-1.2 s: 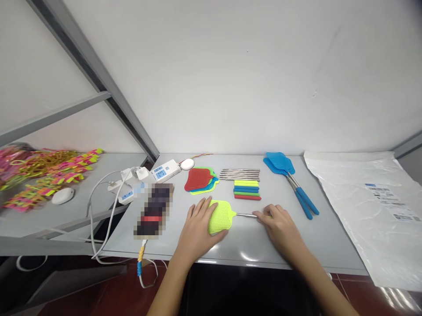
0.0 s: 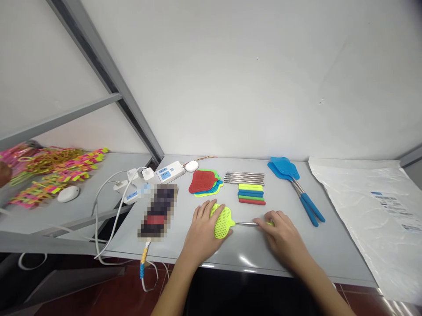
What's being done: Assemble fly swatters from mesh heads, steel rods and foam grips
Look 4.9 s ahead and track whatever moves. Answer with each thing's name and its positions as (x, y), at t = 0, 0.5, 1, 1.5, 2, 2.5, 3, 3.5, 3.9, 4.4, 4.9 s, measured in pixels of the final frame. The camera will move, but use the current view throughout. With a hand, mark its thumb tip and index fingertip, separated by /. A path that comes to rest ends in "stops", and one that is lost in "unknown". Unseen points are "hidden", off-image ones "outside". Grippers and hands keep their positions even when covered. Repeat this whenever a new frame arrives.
neon yellow mesh swatter head: (221, 221) (222, 221) (223, 221) (220, 220) (221, 198) (202, 194) (200, 184) (217, 190) (199, 185) (177, 174) (152, 169)
steel rod with yellow grip: (262, 225) (263, 225) (263, 224) (260, 220) (266, 222) (249, 228) (247, 221) (252, 227) (242, 231) (239, 220) (234, 215)
left hand: (229, 229)/(226, 207) (229, 227)/(226, 206) (230, 228)/(227, 206) (230, 229)/(224, 205) (208, 206)/(208, 193) (208, 196)/(205, 185) (209, 189)/(210, 180) (236, 205)/(248, 208) (216, 200)/(226, 210) (215, 200)/(227, 202) (192, 189)/(203, 193)
right hand: (267, 227)/(254, 222) (267, 227)/(255, 221) (271, 225)/(255, 221) (260, 219)/(251, 219) (266, 225)/(259, 215) (254, 235)/(254, 242) (251, 220)/(253, 240) (245, 225)/(238, 227) (247, 238)/(249, 253) (256, 234)/(263, 248) (264, 234)/(271, 248)

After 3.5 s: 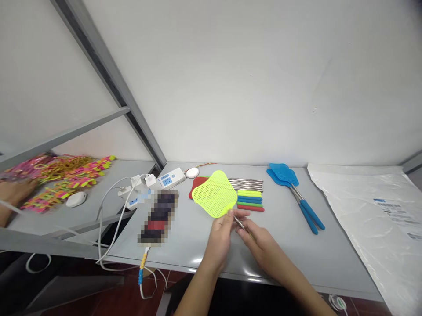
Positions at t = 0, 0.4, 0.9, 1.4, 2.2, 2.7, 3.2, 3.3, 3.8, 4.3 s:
neon yellow mesh swatter head: (215, 195) (197, 190) (177, 180) (153, 176) (121, 152) (80, 143) (57, 115) (50, 110) (56, 110) hidden
steel rod with yellow grip: (248, 232) (238, 235) (236, 224) (230, 220) (214, 204) (207, 207) (194, 192) (189, 190) (184, 178) (177, 180)
left hand: (233, 210)/(245, 213) (213, 205)/(223, 215) (212, 204)/(224, 207) (190, 194)/(200, 198) (211, 200)/(220, 205) (168, 184)/(179, 187) (226, 208)/(237, 214) (216, 202)/(227, 208) (199, 181)/(209, 186) (205, 191)/(218, 196)
right hand: (242, 230)/(235, 233) (243, 243)/(246, 258) (252, 239)/(259, 254) (260, 240)/(268, 254) (252, 232)/(255, 239) (270, 241)/(277, 252) (257, 232)/(261, 239) (259, 232)/(263, 239) (278, 225)/(281, 231) (275, 230)/(278, 236)

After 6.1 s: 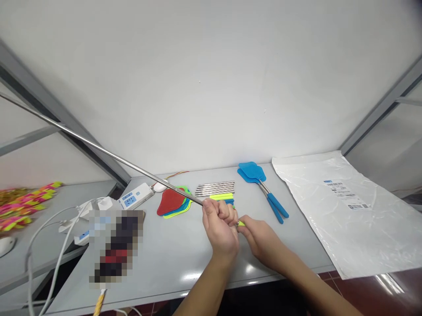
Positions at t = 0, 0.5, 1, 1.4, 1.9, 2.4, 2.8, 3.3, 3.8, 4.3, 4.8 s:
neon yellow mesh swatter head: hidden (18, 55) (18, 99) (22, 121) (60, 55) outside (97, 115) (109, 172) (197, 193) (189, 198) (207, 183)
steel rod with yellow grip: (142, 171) (157, 160) (165, 183) (170, 192) (184, 172) (160, 187) (196, 197) (197, 216) (230, 227) (232, 230) (245, 217)
left hand: (205, 199)/(217, 216) (221, 200)/(231, 211) (185, 191)/(198, 196) (186, 196)/(200, 203) (228, 204)/(238, 206) (138, 173)/(160, 183) (208, 200)/(221, 208) (133, 187)/(156, 181) (207, 205)/(220, 212) (190, 204)/(194, 196) (204, 201)/(207, 194)
right hand: (240, 226)/(243, 235) (244, 222)/(244, 230) (254, 230)/(252, 237) (255, 232)/(256, 239) (238, 225)/(239, 232) (234, 232)/(239, 241) (236, 232)/(240, 240) (233, 236)/(239, 245) (235, 234)/(241, 245) (235, 235)/(240, 244) (249, 221)/(246, 222)

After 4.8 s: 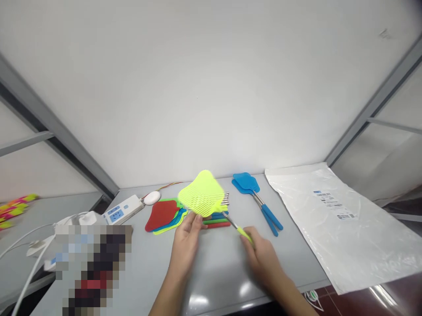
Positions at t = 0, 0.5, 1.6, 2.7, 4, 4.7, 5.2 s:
neon yellow mesh swatter head: (202, 195) (245, 180) (244, 185) stops
steel rod with yellow grip: (241, 231) (266, 202) (269, 210) stops
red mesh swatter head: (162, 214) (162, 214) (164, 213) (158, 220) (182, 249) (193, 245) (193, 245)
red foam grip: (218, 225) (218, 225) (213, 228) (217, 208) (214, 222) (224, 276) (225, 270)
telescopic steel rod: hidden hidden hidden hidden (201, 216) (166, 266) (181, 251)
left hand: (200, 215)/(202, 206) (207, 231)/(210, 224) (179, 217)/(173, 202) (164, 231)/(164, 219) (193, 259)/(197, 245) (130, 290)/(154, 280) (164, 251)/(181, 250)
right hand: (246, 235)/(243, 236) (270, 204)/(268, 208) (224, 232)/(222, 226) (222, 211)/(221, 208) (213, 226)/(210, 223) (215, 274)/(221, 283) (217, 267)/(229, 278)

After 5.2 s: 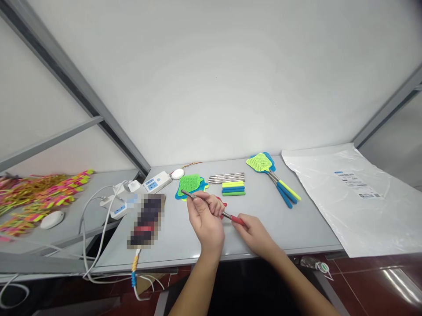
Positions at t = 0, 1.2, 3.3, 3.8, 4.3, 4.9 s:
red foam grip: (242, 223) (245, 222) hidden hidden hidden (232, 210)

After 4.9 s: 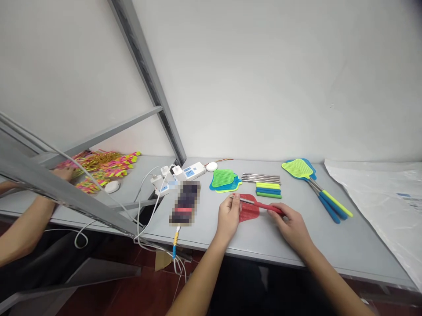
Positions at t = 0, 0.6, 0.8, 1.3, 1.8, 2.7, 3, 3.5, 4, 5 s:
red mesh swatter head: (247, 208) (247, 208) (247, 208) (247, 208) (247, 208) (249, 204) (248, 214) stops
red foam grip: (272, 208) (263, 218) (262, 216) (262, 210) (264, 213) (310, 226) (310, 225) (307, 232) stops
telescopic steel rod: (247, 201) (239, 208) (237, 209) (238, 206) (239, 209) (283, 217) (282, 217) (279, 227) stops
left hand: (238, 195)/(239, 208) (232, 199)/(231, 213) (232, 200)/(229, 214) (230, 199)/(229, 215) (233, 204)/(234, 217) (258, 216)/(255, 203) (260, 227)/(251, 224) (257, 224)/(253, 214) (256, 222)/(252, 213) (254, 219)/(251, 210)
right hand: (270, 211)/(268, 209) (262, 220)/(260, 225) (263, 219)/(261, 225) (275, 210)/(284, 222) (274, 214)/(276, 222) (306, 227)/(304, 226) (306, 227)/(302, 226) (304, 234)/(295, 228) stops

